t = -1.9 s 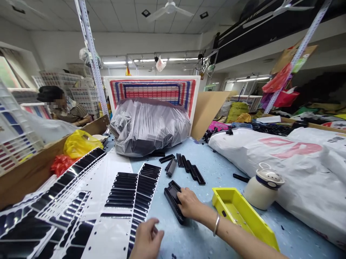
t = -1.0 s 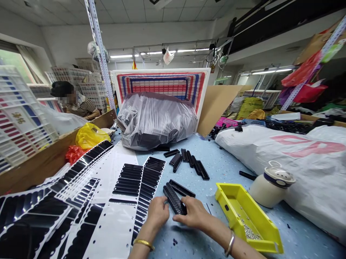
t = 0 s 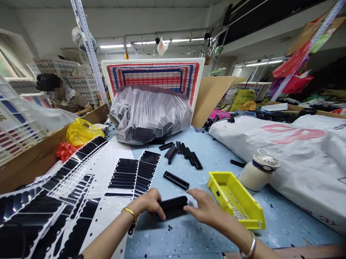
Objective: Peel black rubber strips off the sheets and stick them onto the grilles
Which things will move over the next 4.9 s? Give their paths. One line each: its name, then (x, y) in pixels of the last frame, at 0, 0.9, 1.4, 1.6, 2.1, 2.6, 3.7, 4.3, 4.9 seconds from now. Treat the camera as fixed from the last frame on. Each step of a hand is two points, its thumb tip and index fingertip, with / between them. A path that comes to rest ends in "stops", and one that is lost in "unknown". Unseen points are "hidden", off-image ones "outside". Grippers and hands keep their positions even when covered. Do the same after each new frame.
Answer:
stack of black mesh grilles: (173, 206) (173, 206) (174, 209) (172, 207) (174, 210) (178, 214) stops
black mesh grille: (176, 180) (176, 180) (176, 180) (176, 180) (177, 181) (176, 181) (174, 203) stops
black mesh grille: (169, 153) (169, 153) (169, 153) (169, 153) (169, 153) (169, 153) (169, 153) (169, 153) (178, 174)
black mesh grille: (172, 155) (172, 155) (172, 155) (172, 155) (172, 155) (172, 155) (172, 155) (172, 155) (176, 168)
left hand: (164, 223)/(160, 213) (159, 215)/(159, 204) (162, 204)/(164, 203) (158, 197)/(162, 195) (166, 221)/(164, 210) (174, 226)/(167, 208) (163, 200)/(166, 204) (170, 164)/(167, 157) (172, 182)/(175, 178)
right hand: (185, 207)/(183, 197) (188, 214)/(183, 204) (183, 200)/(182, 204) (182, 198)/(182, 204) (188, 190)/(187, 190) (179, 186)/(180, 185) (179, 198)/(183, 199) (182, 182)/(184, 185) (192, 185)/(189, 185)

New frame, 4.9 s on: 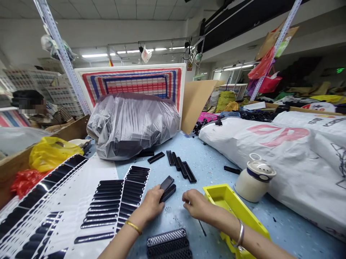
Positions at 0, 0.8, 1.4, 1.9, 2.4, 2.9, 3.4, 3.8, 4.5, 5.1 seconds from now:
stack of black mesh grilles: (170, 251) (170, 251) (170, 251) (170, 251) (170, 251) (170, 251) (170, 251) outside outside outside
black mesh grille: (167, 237) (167, 237) (167, 237) (167, 237) (167, 237) (167, 237) (167, 237) (168, 244) stops
black mesh grille: (169, 193) (161, 220) (164, 228) (164, 228) (164, 228) (164, 228) (164, 228) (166, 234) stops
black mesh grille: (166, 185) (160, 193) (161, 191) (163, 196) (158, 212) (165, 217) (163, 221) (165, 225) (164, 228) (164, 228)
left hand: (162, 204)/(166, 197) (154, 207)/(149, 223) (152, 207)/(154, 200) (152, 203)/(156, 199) (144, 219)/(152, 216) (157, 216)/(164, 219) (144, 214)/(149, 205) (147, 225)/(154, 219) outside/(135, 251) outside
right hand: (185, 205)/(182, 205) (174, 222)/(172, 221) (177, 212)/(177, 218) (184, 206)/(179, 201) (172, 195)/(172, 189) (177, 198)/(178, 195) (180, 200)/(177, 205) (177, 212)/(173, 218) (190, 230)/(189, 238) outside

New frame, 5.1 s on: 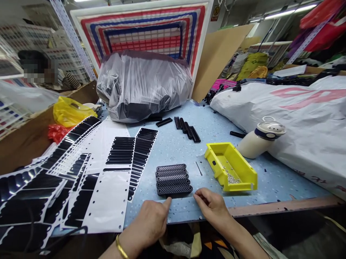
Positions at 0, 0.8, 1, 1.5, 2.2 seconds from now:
left hand: (162, 210)/(170, 198) (140, 245)/(149, 226) (117, 257)/outside (143, 191)/(150, 176) (148, 183)/(155, 170)
right hand: (195, 194)/(195, 201) (194, 197)/(193, 200) (195, 198)/(194, 201) (194, 178)/(193, 183) (187, 165)/(186, 170)

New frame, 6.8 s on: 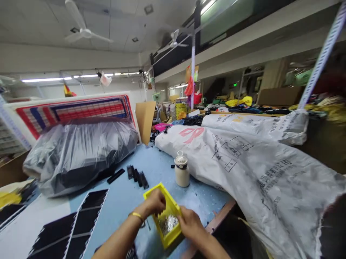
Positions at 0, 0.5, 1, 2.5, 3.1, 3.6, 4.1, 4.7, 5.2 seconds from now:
yellow plastic parts bin: (165, 214) (164, 211) (163, 207) stops
left hand: (171, 202)/(169, 203) (109, 225)/(107, 228) (109, 252)/(115, 254) outside/(108, 240) outside/(109, 240) outside/(109, 241) outside/(109, 242) outside/(98, 247) outside/(99, 241)

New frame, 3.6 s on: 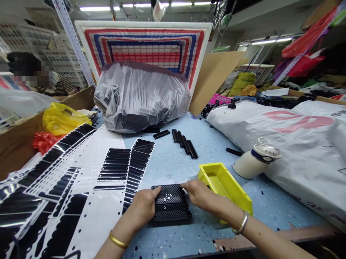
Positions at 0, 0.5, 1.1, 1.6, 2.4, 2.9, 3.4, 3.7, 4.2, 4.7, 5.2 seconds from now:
left hand: (151, 198)/(161, 188) (151, 199)/(162, 189) (137, 199)/(153, 188) (143, 196)/(154, 185) (152, 189)/(153, 195) (152, 186)/(155, 190) (150, 185)/(155, 189) (141, 202)/(155, 189) (137, 196)/(153, 189) (136, 206)/(153, 189) (151, 208)/(166, 196)
right hand: (190, 191)/(182, 196) (194, 193)/(180, 183) (190, 196)/(177, 185) (191, 197)/(177, 185) (191, 197)/(177, 184) (190, 196)/(177, 185) (191, 196)/(177, 185) (190, 196)/(177, 184) (190, 196)/(177, 185) (191, 198)/(177, 185) (186, 202)/(171, 195)

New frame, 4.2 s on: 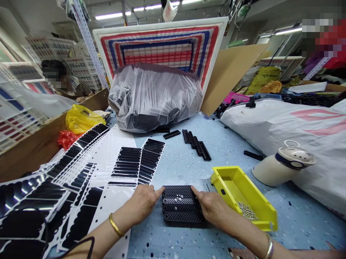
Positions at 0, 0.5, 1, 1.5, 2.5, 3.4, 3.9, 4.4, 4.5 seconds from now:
left hand: (148, 195)/(164, 189) (146, 204)/(163, 189) (162, 207)/(177, 197) (162, 205)/(174, 194) (160, 207)/(173, 193) (159, 206)/(173, 193) (145, 209)/(165, 194) (148, 209)/(164, 195) (147, 210)/(164, 194)
right hand: (202, 200)/(188, 187) (203, 201)/(188, 187) (198, 205)/(182, 197) (198, 205)/(181, 195) (201, 210)/(184, 194) (213, 216)/(192, 194) stops

